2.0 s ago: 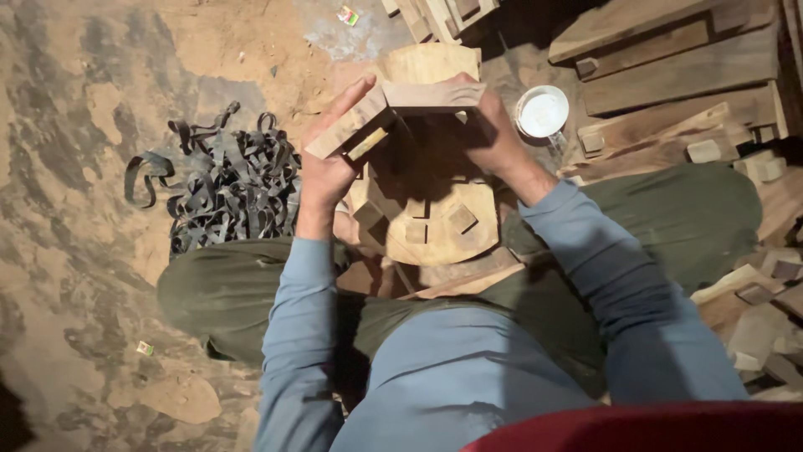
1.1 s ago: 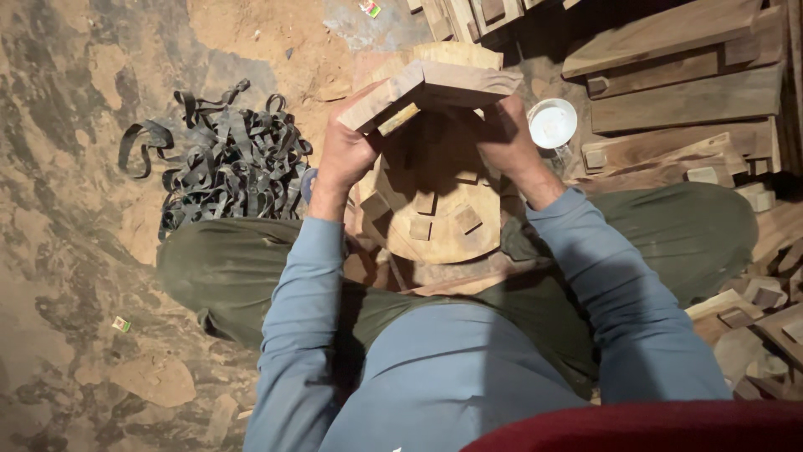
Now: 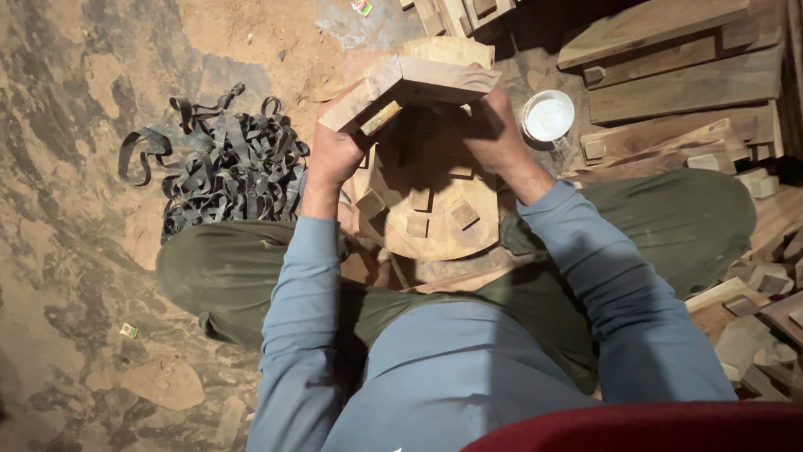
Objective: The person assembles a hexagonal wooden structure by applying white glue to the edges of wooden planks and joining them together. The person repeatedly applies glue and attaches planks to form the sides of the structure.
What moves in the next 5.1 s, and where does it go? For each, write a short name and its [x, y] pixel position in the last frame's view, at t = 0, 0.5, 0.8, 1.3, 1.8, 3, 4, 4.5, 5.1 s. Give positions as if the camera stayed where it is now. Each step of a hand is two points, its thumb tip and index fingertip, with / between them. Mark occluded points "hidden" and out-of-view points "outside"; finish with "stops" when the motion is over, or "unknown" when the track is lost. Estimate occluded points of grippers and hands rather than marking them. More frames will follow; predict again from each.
wooden plank with pale block: [365, 104] [357, 105] [354, 115] [354, 113] [369, 65] [379, 94] [381, 94] [375, 80] [366, 69]
wooden plank with dark grain: [447, 85] [438, 89] [434, 98] [436, 94] [458, 53] [476, 88] [478, 84] [467, 67] [464, 64]
left hand: [392, 124]/[381, 85] [388, 117]/[383, 90] [386, 123]/[383, 96] [386, 124]/[379, 94] [397, 96]/[391, 56] [400, 116]/[401, 83] [402, 117]/[401, 85] [398, 112]/[392, 58] [399, 106]/[400, 66]
right hand: [437, 113]/[435, 89] [434, 112]/[427, 88] [434, 130]/[426, 98] [437, 134]/[424, 99] [465, 120]/[468, 62] [456, 100]/[448, 76] [462, 88]/[450, 74] [450, 93]/[439, 52] [440, 93]/[433, 69]

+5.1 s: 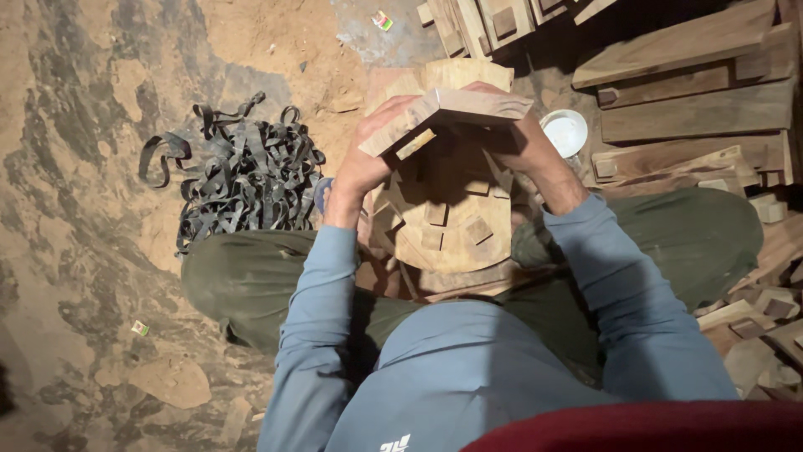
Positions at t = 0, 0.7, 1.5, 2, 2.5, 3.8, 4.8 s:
wooden plank with pale block: [403, 131] [404, 132] [421, 127] stops
wooden plank with two end blocks: hidden hidden hidden hidden hidden [564, 210] [452, 265]
small glue brush: [563, 163] [563, 163] [563, 163] [563, 163] [563, 163] [563, 163] [579, 137]
left hand: [421, 141]/[423, 106] [425, 136]/[427, 106] [293, 167]/[278, 167] [318, 206]/[304, 211] [400, 231]/[385, 240] [517, 270]/[516, 239] [455, 297]/[458, 283]
right hand: [458, 132]/[452, 112] [453, 129]/[451, 113] outside [638, 177]/[671, 176] [627, 154]/[646, 152] [614, 222]/[607, 194] [579, 139]/[577, 138]

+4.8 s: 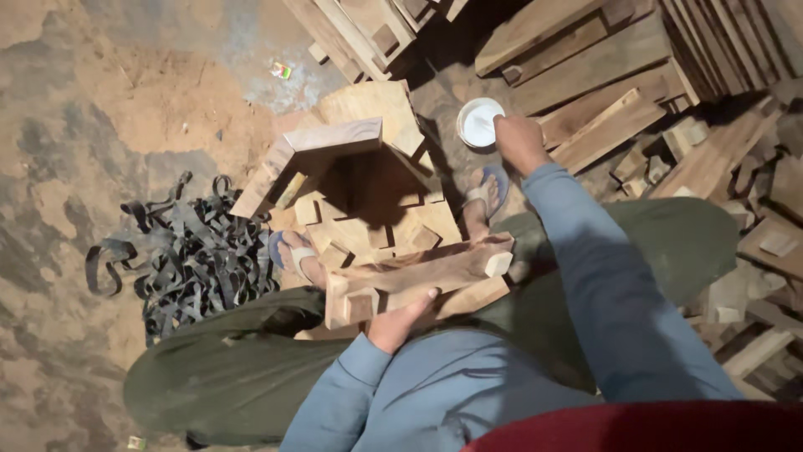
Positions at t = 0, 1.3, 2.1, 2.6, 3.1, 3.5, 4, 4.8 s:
wooden plank with two end blocks: [420, 279] [282, 291] [340, 305] [333, 302] [338, 312] [338, 312] [335, 307] [327, 302]
small glue brush: [497, 124] [505, 78] [351, 179] [388, 250] [375, 160] [400, 120] [357, 189] [359, 247]
left hand: [432, 309]/[433, 294] [231, 317]/[262, 258] [298, 283]/[307, 228] [285, 286]/[297, 232] [297, 301]/[311, 232] [294, 301]/[307, 237] [289, 293]/[299, 234] [278, 286]/[293, 231]
right hand: [498, 126]/[496, 125] [515, 101]/[497, 95] [368, 242]/[347, 213] [415, 292]/[387, 280] [402, 206]/[372, 191] [413, 195]/[399, 173] [373, 229]/[328, 241] [377, 298]/[348, 285]

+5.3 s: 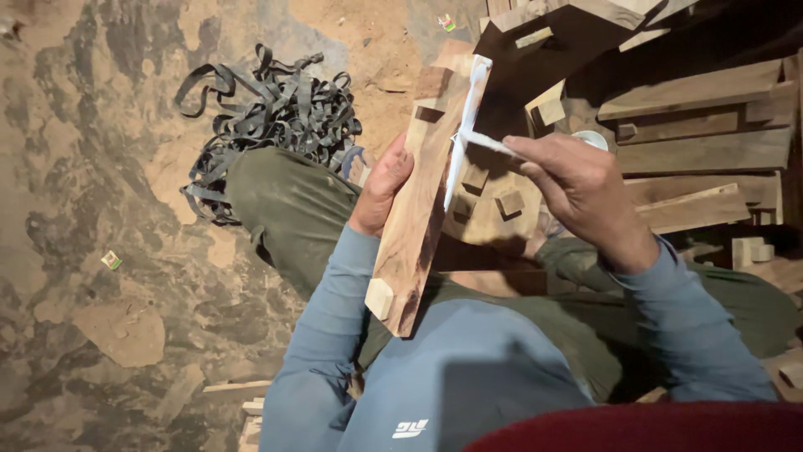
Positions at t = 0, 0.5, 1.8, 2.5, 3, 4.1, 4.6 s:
wooden plank with two end blocks: [428, 195] [427, 186] [400, 127] [399, 129] [395, 125] [405, 143] [415, 143]
small glue brush: [494, 146] [459, 223] [467, 241] [458, 223] [467, 220] [455, 183] [465, 199]
left hand: [409, 153]/[433, 125] [407, 148]/[430, 122] [366, 54]/[400, 39] [365, 58]/[396, 36] [360, 58]/[391, 40] [381, 75]/[420, 77] [384, 88]/[416, 72]
right hand: [526, 169]/[515, 145] [482, 253]/[472, 223] [501, 253]/[485, 225] [488, 249]/[473, 219] [509, 239]/[496, 216] [478, 180]/[466, 170] [495, 203]/[473, 210]

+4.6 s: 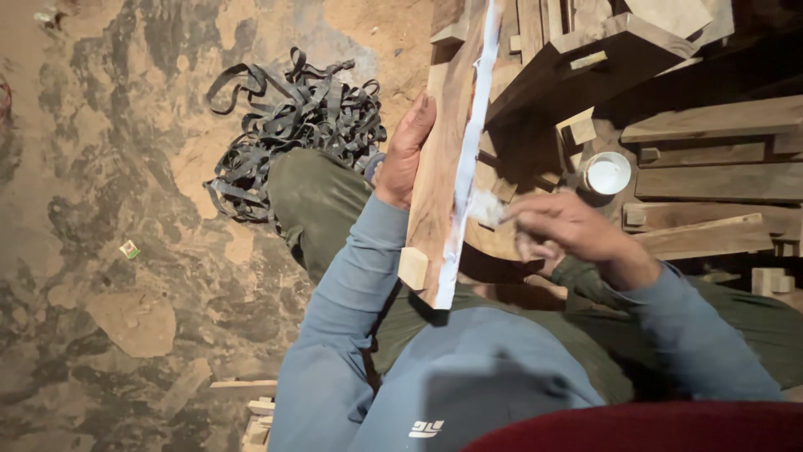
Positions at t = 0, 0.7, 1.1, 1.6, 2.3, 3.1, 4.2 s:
wooden plank with two end blocks: [452, 153] [452, 156] [456, 166] [454, 176] [454, 173] [457, 169] [448, 175]
small glue brush: [493, 211] [498, 164] [520, 112] [564, 44] [537, 81] [524, 130] [550, 93]
left hand: [428, 99]/[458, 85] [431, 104]/[466, 97] [439, 116]/[469, 101] [446, 124]/[476, 110] [443, 119]/[474, 102] [444, 118]/[475, 99] [435, 127]/[463, 105]
right hand: [524, 217]/[500, 223] [534, 186]/[528, 158] [557, 135]/[548, 109] [614, 66]/[609, 29] [568, 108]/[566, 67] [553, 156]/[549, 118] [567, 111]/[579, 79]

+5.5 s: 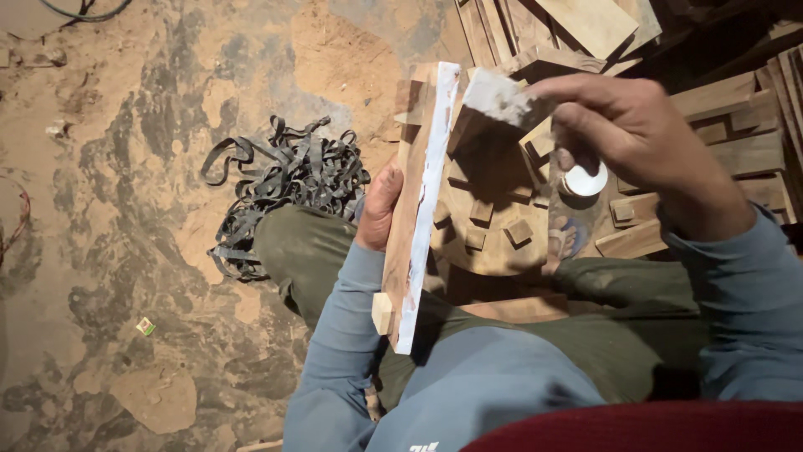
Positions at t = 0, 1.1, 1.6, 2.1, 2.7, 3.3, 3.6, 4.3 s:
wooden plank with two end blocks: [417, 210] [406, 189] [403, 189] [339, 181] [315, 172] [359, 175] [394, 186] [416, 207]
small glue brush: [507, 99] [448, 313] [440, 171] [535, 189] [595, 200] [597, 204] [665, 106] [492, 56]
left hand: [395, 168]/[423, 151] [376, 143]/[406, 135] [381, 148]/[412, 163] [319, 155]/[349, 180] [287, 155]/[312, 129] [330, 153]/[362, 155] [369, 152]/[395, 148] [394, 172]/[419, 138]
right hand: [567, 112]/[537, 102] [494, 307]/[466, 296] [489, 169]/[463, 158] unknown

